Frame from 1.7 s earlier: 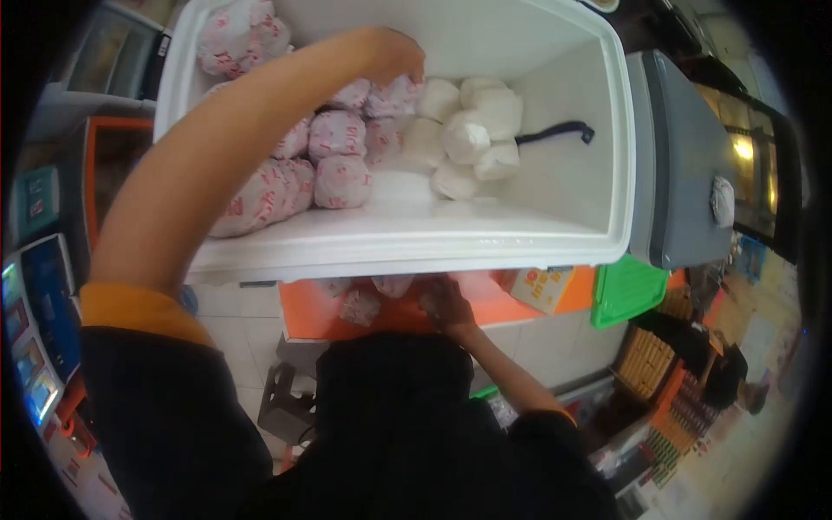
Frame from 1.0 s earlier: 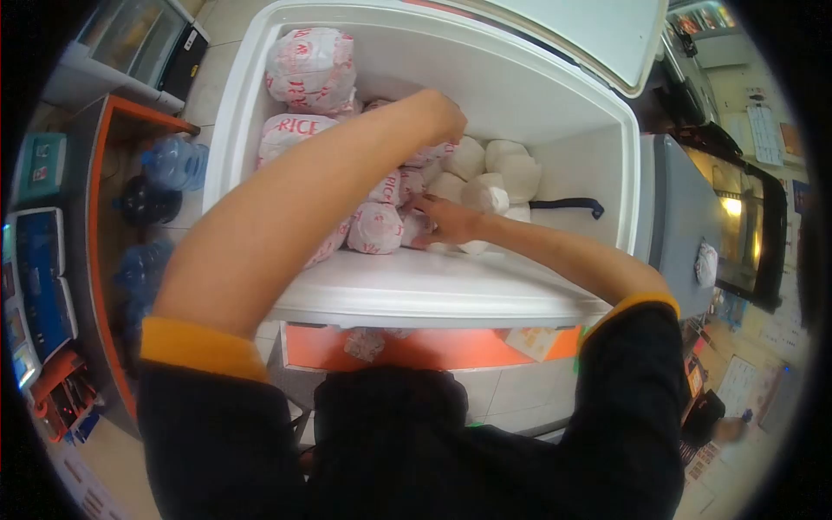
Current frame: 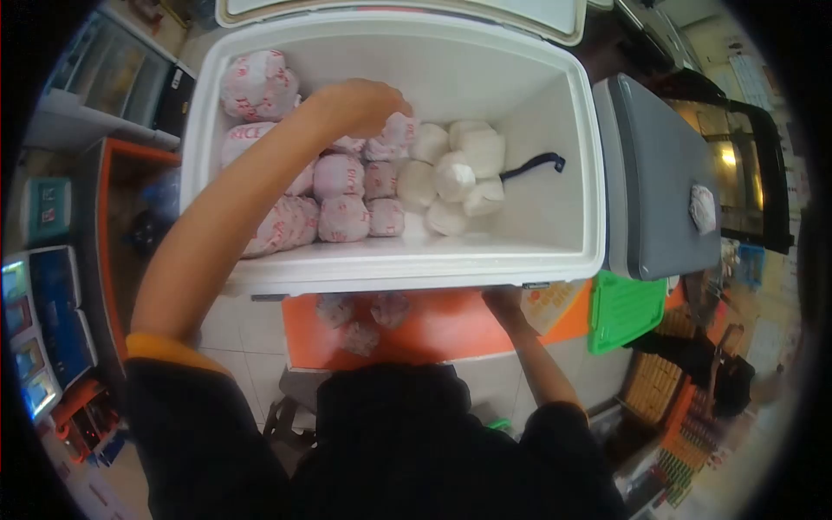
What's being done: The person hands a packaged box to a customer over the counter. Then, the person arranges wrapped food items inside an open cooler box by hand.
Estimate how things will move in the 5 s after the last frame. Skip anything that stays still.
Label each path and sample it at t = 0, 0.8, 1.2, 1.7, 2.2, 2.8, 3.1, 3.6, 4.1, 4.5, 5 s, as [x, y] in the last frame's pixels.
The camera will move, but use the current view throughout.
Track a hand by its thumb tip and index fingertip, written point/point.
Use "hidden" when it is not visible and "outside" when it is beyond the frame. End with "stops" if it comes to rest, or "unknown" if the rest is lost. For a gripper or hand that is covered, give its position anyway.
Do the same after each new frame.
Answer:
rice pack in red-printed wrapper: [390, 134] [424, 125] [424, 125] [419, 135] [374, 166] [380, 170] [386, 173] stops
rice pack in red-printed wrapper: [259, 86] [259, 86] [259, 86] [259, 86] [259, 86] [259, 86] [259, 86] [259, 86] [259, 86] [248, 89] [393, 124]
left hand: [373, 116]/[403, 109] [264, 228]/[274, 210] [270, 231]/[279, 211] [267, 234]/[275, 216] [266, 234]/[274, 215] [270, 238]/[280, 215] [272, 235]/[284, 217] [269, 235]/[279, 217] [222, 219]/[223, 208] [228, 225]/[234, 217] [243, 229]/[244, 219]
right hand: [487, 282]/[493, 276] [396, 206]/[381, 188] [395, 201]/[387, 179] [431, 142]/[427, 110] [406, 178]/[381, 178] [376, 173]/[387, 144] [408, 121]/[421, 121] [374, 123]/[396, 126] [330, 102]/[338, 63] [249, 107]/[234, 59] [387, 143]/[383, 97]

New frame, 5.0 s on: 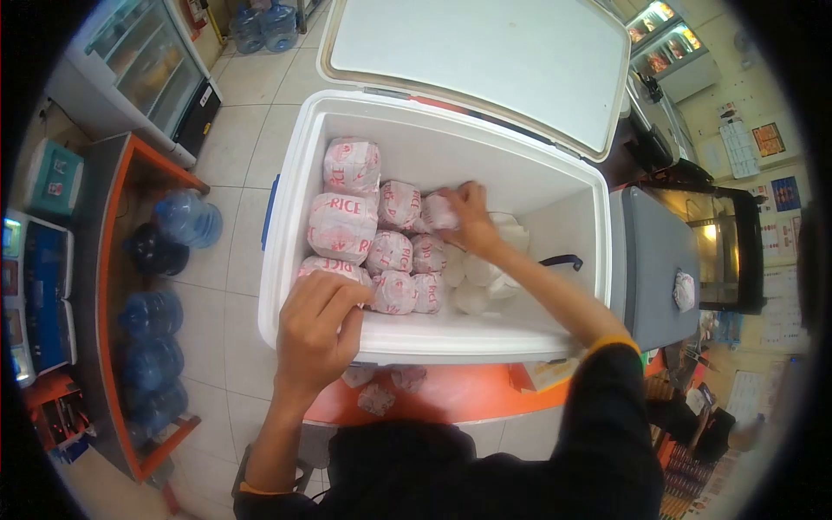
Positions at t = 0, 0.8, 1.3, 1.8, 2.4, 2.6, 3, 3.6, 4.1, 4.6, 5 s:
rice pack in red-printed wrapper: [352, 166] [352, 166] [348, 172] [364, 159] [422, 200] [410, 198] [440, 216] [442, 212] [444, 223] [443, 220] [443, 210]
rice pack in red-printed wrapper: [408, 377] [408, 377] [408, 377] [408, 377] [408, 377] [408, 377] [408, 377] [408, 377] [416, 377] [470, 411] [435, 254]
left hand: [353, 302]/[364, 295] [354, 304]/[364, 300] [367, 255]/[350, 204] [374, 240]/[363, 183] [402, 259]/[396, 245] [402, 262]/[398, 237] [401, 254]/[430, 211] [401, 250]/[446, 183] [401, 252]/[431, 208] [402, 254]/[444, 208] [401, 258]/[449, 217]
right hand: [438, 229]/[443, 188] [432, 206]/[445, 200] [363, 188]/[337, 143] [357, 174]/[377, 134] [417, 216]/[434, 194] [409, 218]/[416, 200] [450, 243]/[452, 201] [425, 230]/[447, 192] [433, 403]/[420, 383] [486, 423]/[463, 379] [448, 243]/[448, 239]

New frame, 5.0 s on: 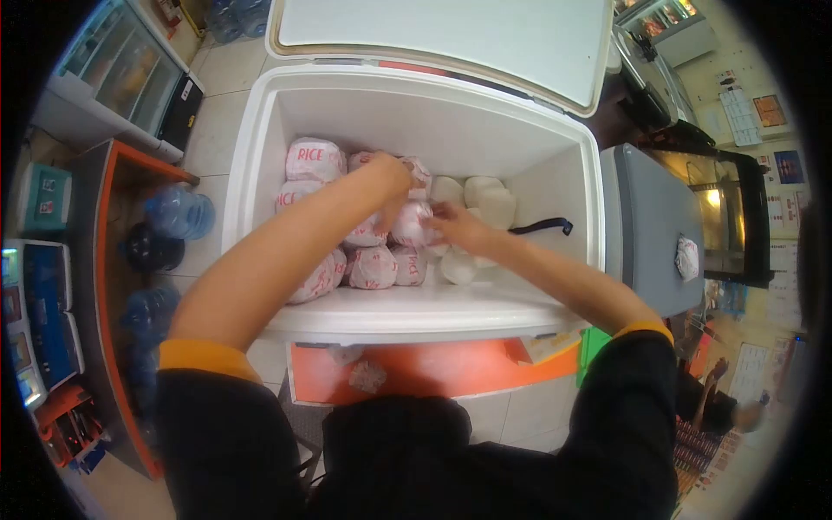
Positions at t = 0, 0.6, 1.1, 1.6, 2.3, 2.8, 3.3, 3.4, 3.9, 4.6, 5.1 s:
rice pack in red-printed wrapper: hidden hidden hidden [528, 392] [410, 268] stops
rice pack in red-printed wrapper: [368, 376] [368, 376] [368, 376] [368, 376] [368, 376] [368, 376] [372, 388] [387, 407] [437, 163] [410, 171] [410, 171]
rice pack in red-printed wrapper: [346, 352] [346, 352] [346, 352] [346, 352] [346, 352] [334, 355] [323, 358] [316, 365] [342, 383] [398, 404] [437, 198]
left hand: [371, 230]/[424, 183] [375, 217]/[419, 193] [412, 265]/[427, 263] [385, 273]/[402, 271] [375, 261]/[420, 240] [332, 380]/[321, 355] [338, 363]/[317, 336] [327, 370]/[308, 345] [345, 396]/[337, 361] [414, 435]/[396, 354] [328, 289]/[306, 223]
right hand: [424, 212]/[427, 208] [424, 214]/[428, 199] [452, 324]/[461, 317] [570, 374]/[511, 352] [412, 262]/[425, 256] [486, 396]/[478, 391] [373, 393]/[358, 373] [401, 424]/[369, 395] [452, 150]/[438, 143] [453, 155]/[437, 155] [438, 178]/[428, 175]

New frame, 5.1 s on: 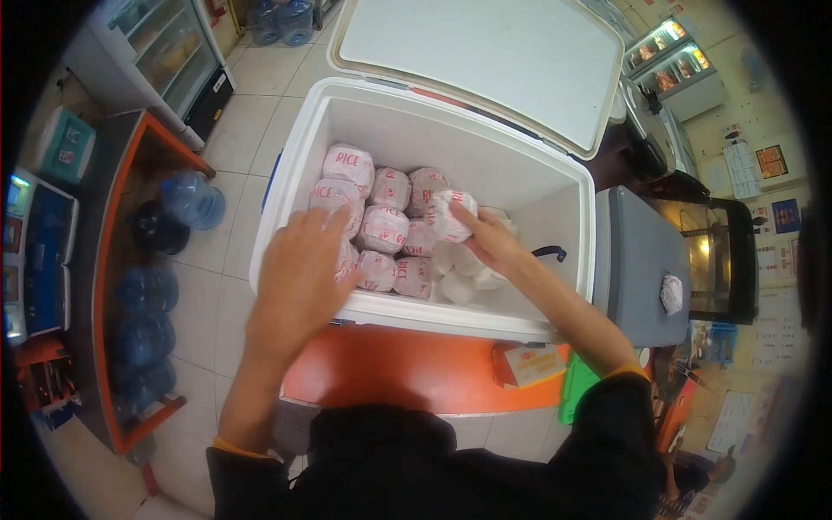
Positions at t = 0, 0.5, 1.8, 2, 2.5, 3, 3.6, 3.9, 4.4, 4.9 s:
rice pack in red-printed wrapper: [451, 214] [391, 182] stops
rice pack in red-printed wrapper: [672, 294] [672, 294] [672, 294] [672, 294] [672, 294] [672, 294] [672, 294] [674, 287] [494, 240] [422, 229]
rice pack in red-printed wrapper: [335, 263] [331, 258] [371, 265] stops
left hand: [355, 269]/[349, 208] [337, 270]/[319, 227] [332, 222]/[347, 181] [340, 219]/[348, 178] [405, 229]/[414, 203] [386, 221]/[416, 198] [441, 250]/[448, 234] [428, 254]/[431, 250] [447, 293]/[430, 290] [333, 257]/[336, 243]
right hand: [456, 196]/[445, 195] [405, 179]/[416, 171] [402, 258]/[403, 254] [445, 238]/[448, 220] [429, 250]/[420, 238] [429, 185]/[433, 190] [663, 271]/[674, 252] [670, 283]/[681, 274] [498, 263]/[491, 225] [419, 244]/[429, 227]

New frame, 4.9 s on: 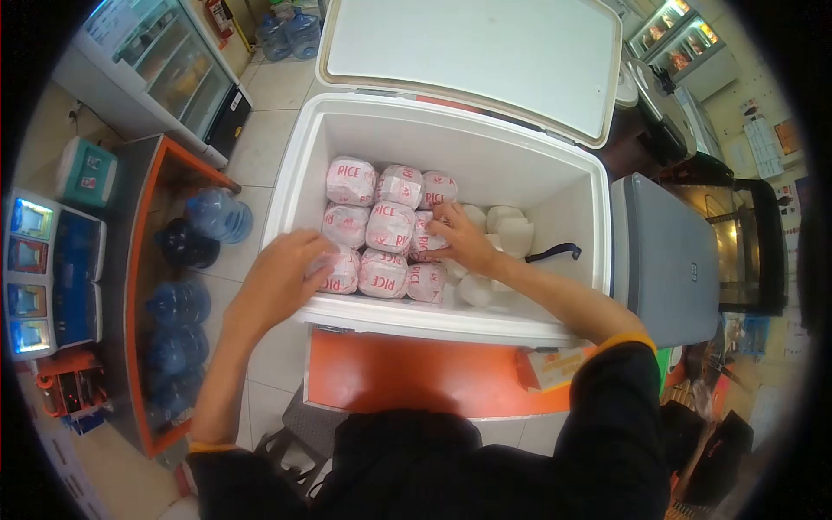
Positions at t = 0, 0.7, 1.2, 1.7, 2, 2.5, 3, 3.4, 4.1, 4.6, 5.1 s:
rice pack in red-printed wrapper: [335, 269] [405, 252] [428, 281] stops
plain white wrapped food pack: [488, 251] [488, 251] [488, 251] [488, 251] [488, 251] [492, 251] [533, 289] [487, 400] [474, 400] stops
left hand: [329, 268]/[333, 255] [394, 270]/[407, 229] [369, 210]/[376, 190] [405, 243]/[426, 207] [404, 243]/[421, 206] [410, 241]/[427, 207] [450, 269]/[444, 254] [465, 226]/[471, 207] [455, 261]/[468, 246] [443, 264]/[453, 240] [452, 259]/[459, 242]
right hand: [427, 249]/[435, 231] [466, 225]/[459, 207] [449, 285]/[452, 280] [466, 209]/[473, 212] [449, 202]/[450, 205] [468, 247]/[465, 233] [544, 324]/[534, 275] [498, 395]/[497, 388] [592, 329]/[590, 305] [487, 288]/[475, 275] [472, 300]/[468, 268]

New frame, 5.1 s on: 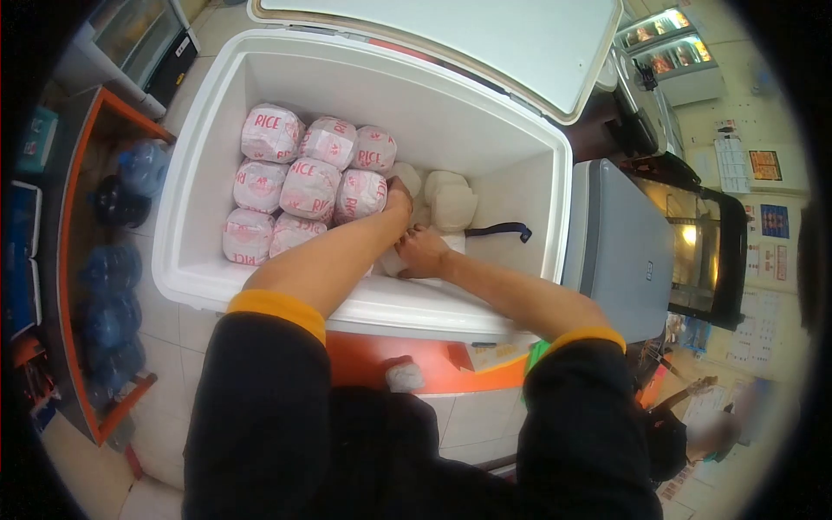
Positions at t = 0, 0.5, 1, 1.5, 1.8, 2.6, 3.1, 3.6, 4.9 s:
plain white wrapped food pack: [454, 207] [451, 200] [442, 189] [407, 181] [411, 172] [411, 179] hidden hidden hidden
plain white wrapped food pack: [450, 242] [450, 242] [450, 242] [450, 242] [450, 242] [404, 225] [403, 228] [397, 227] hidden
left hand: [384, 226]/[394, 207] [404, 211]/[425, 192] [398, 199]/[405, 182] [380, 235]/[378, 229] [403, 195]/[406, 186] [391, 183]/[392, 178] [394, 215]/[405, 186] [392, 219]/[407, 175] [394, 210]/[409, 167]
right hand: [404, 273]/[401, 237] [450, 225]/[443, 192] [439, 214]/[452, 159] [404, 201]/[415, 167] [414, 192]/[423, 162] [402, 238]/[412, 205] [408, 236]/[410, 198] [443, 219]/[433, 174] [389, 258]/[396, 241]

